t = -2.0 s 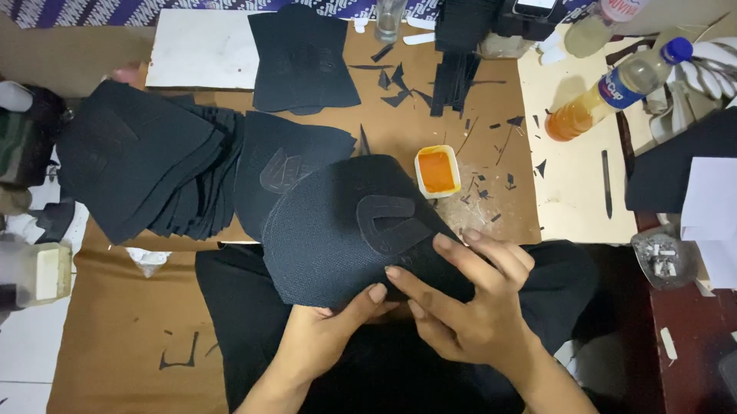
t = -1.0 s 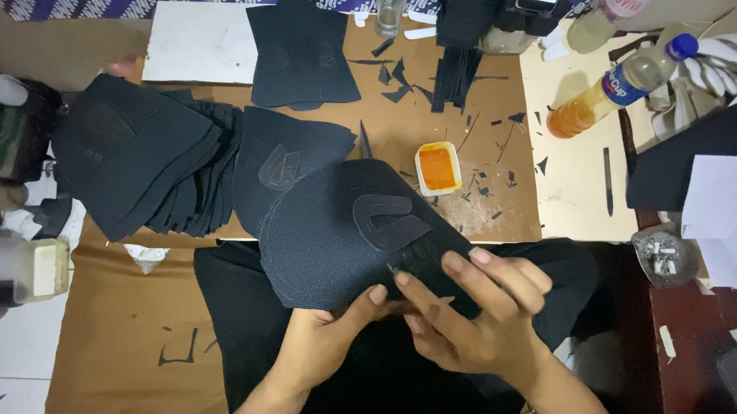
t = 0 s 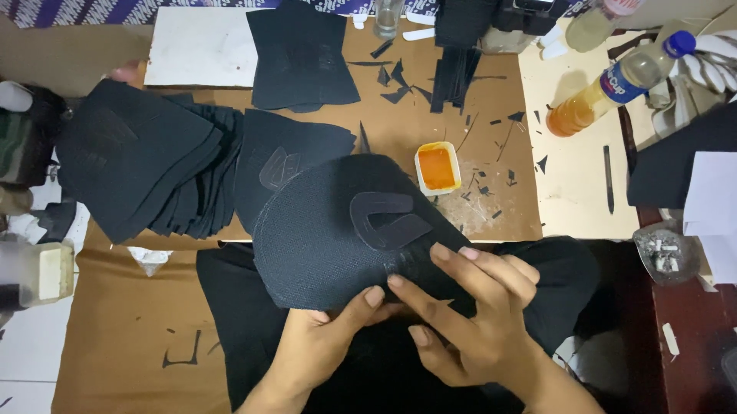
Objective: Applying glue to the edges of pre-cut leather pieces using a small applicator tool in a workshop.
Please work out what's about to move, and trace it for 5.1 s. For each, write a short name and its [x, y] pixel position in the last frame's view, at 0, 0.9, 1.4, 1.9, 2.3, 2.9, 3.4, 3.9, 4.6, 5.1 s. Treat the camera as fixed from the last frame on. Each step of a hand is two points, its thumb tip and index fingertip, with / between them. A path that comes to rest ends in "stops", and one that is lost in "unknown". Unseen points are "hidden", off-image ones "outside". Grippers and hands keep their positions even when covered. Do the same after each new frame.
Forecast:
black shoe upper panel with U-shaped patch: [351, 233] [316, 247] [326, 219] [304, 204] [316, 197] [349, 198] [370, 197] [379, 215] [383, 221] [388, 224]
left hand: [377, 290]/[382, 268] [386, 302]/[401, 273] [234, 250]/[295, 213] [256, 232]/[292, 206] [275, 236]/[290, 205] [299, 239]/[311, 203] [342, 250]/[329, 203] [358, 287]/[368, 251] [350, 292]/[382, 257] [348, 296]/[378, 257]
right hand: [422, 330]/[396, 283] [392, 284]/[478, 216] [400, 227]/[446, 161] [436, 188]/[443, 173] [447, 183]/[444, 177] [459, 203]/[467, 184] [498, 229]/[502, 212] [417, 298]/[406, 272] [424, 308]/[421, 275] [424, 312]/[418, 279]

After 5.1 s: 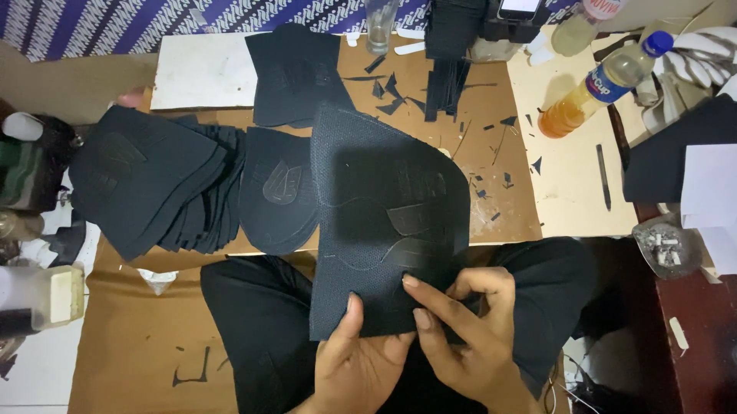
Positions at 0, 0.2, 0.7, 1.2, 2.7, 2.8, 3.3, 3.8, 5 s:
left hand: [351, 298]/[378, 258] [354, 300]/[377, 259] [355, 297]/[378, 258] [355, 294]/[401, 268] [357, 295]/[432, 289] [356, 290]/[417, 269] [356, 298]/[378, 257] [357, 305]/[359, 260] [351, 303]/[359, 261]
right hand: [424, 309]/[417, 278] [424, 311]/[414, 280] [424, 307]/[410, 280] [420, 318]/[406, 289] [409, 363]/[396, 315] [416, 370]/[402, 324] [445, 330]/[428, 286] [437, 324]/[426, 281] [430, 361]/[411, 294]

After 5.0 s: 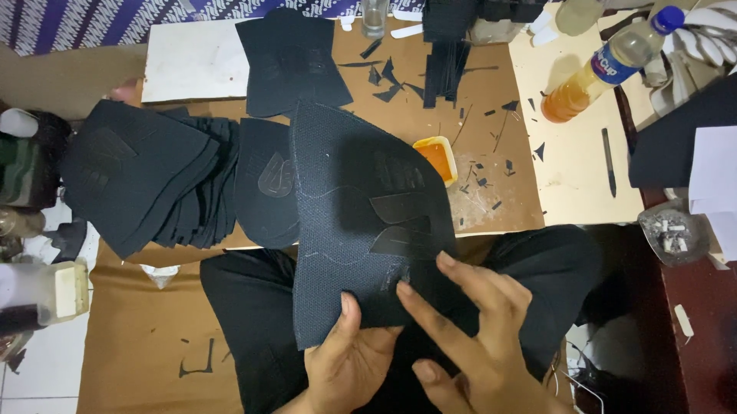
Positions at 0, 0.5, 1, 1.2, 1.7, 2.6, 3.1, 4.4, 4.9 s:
black shoe upper panel with U-shaped patch: [371, 223] [369, 225] [369, 224] [360, 218] [343, 219] [271, 176] [285, 183] [373, 194] [362, 217]
left hand: [346, 299]/[353, 256] [344, 299]/[358, 256] [346, 295]/[345, 251] [339, 288]/[338, 242] [350, 299]/[376, 264] [227, 230]/[255, 184] [229, 231]/[257, 193] [396, 271]/[397, 261] [390, 290]/[390, 280]
right hand: [425, 360]/[406, 291] [417, 370]/[401, 299] [464, 330]/[461, 308] [468, 353]/[443, 279] [395, 347]/[388, 282] [452, 189]/[445, 169] [444, 177]/[438, 175] [471, 207]/[590, 151] [416, 277]/[397, 263]

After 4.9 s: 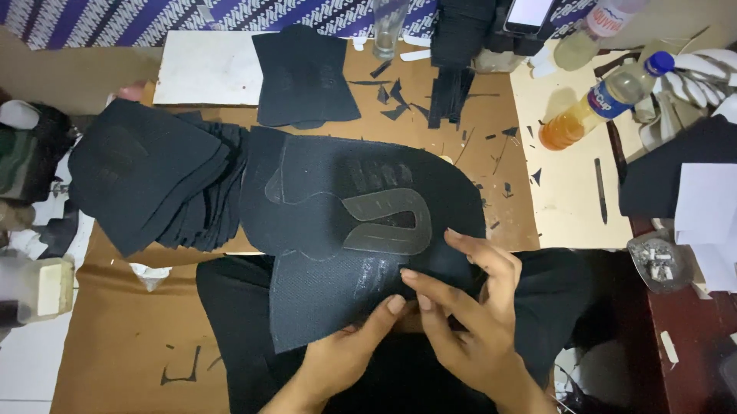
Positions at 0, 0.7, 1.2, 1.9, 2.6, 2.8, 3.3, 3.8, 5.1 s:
black shoe upper panel with U-shaped patch: [371, 228] [374, 235] [377, 237] [381, 243] [379, 244] [379, 245] [381, 245] [363, 234] [364, 240]
left hand: [396, 301]/[395, 291] [398, 313]/[399, 285] [399, 314]/[405, 287] [405, 321]/[412, 296] [402, 319]/[410, 305] [404, 324]/[411, 310] [406, 328]/[410, 320] [399, 315]/[400, 283] [401, 324]/[383, 282]
right hand: [425, 288]/[408, 274] [423, 291]/[405, 274] [423, 301]/[406, 286] [408, 304]/[403, 302] [429, 317]/[409, 294] [431, 318]/[405, 303] [429, 323]/[408, 305] [467, 365]/[465, 306] [429, 339]/[419, 292]

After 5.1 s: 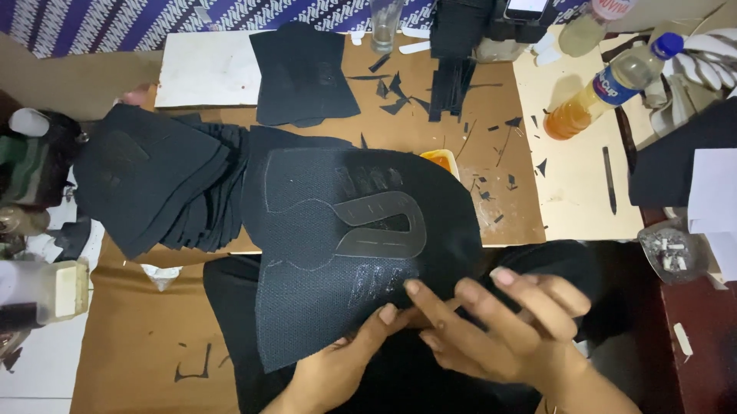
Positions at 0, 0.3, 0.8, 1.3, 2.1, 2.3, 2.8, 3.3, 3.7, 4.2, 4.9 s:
black shoe upper panel with U-shaped patch: [363, 238] [362, 237] [356, 234] [374, 219] [374, 221] [332, 148] [291, 40] [299, 67] [301, 69] [301, 41] [299, 71]
left hand: [400, 322]/[383, 281] [393, 320]/[382, 295] [394, 317]/[376, 279] [381, 301]/[407, 290] [381, 267]/[373, 235] [338, 188]/[324, 162] [291, 74]/[293, 67] [296, 102]/[292, 110] [287, 100]/[294, 115] [263, 57]/[278, 64] [337, 165]/[348, 156]
right hand: [425, 338]/[414, 291] [426, 367]/[412, 304] [421, 369]/[406, 291] [526, 280]/[605, 202] [411, 279]/[488, 234] [429, 266]/[495, 222] [451, 277]/[490, 242] [449, 266]/[478, 230] [460, 269]/[489, 234] [471, 283]/[499, 248] [476, 249]/[487, 222]

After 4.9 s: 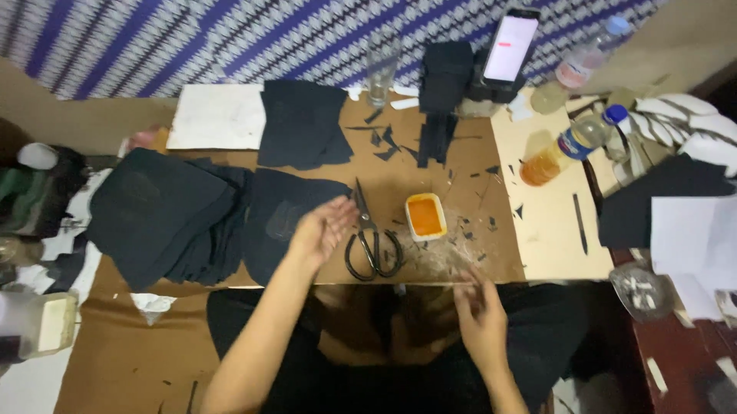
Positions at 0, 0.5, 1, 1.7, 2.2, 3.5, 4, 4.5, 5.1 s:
small white tub of orange glue: [425, 216] [426, 218] [411, 191] [385, 164] stops
narrow black leather strip: hidden hidden hidden hidden hidden [426, 237] [402, 228] stops
left hand: [334, 206]/[345, 198] [426, 246]/[409, 201] [423, 210]/[401, 184] [407, 200]/[394, 180] [426, 168]/[427, 163] [415, 253]/[416, 248] [397, 247]/[396, 241] stops
right hand: [459, 287]/[469, 261] [460, 231]/[449, 210] [482, 233]/[478, 226] [524, 221]/[541, 196] [514, 219]/[539, 200] [465, 237]/[489, 211] [429, 252]/[421, 238] [428, 244]/[421, 232] [432, 242]/[446, 226]

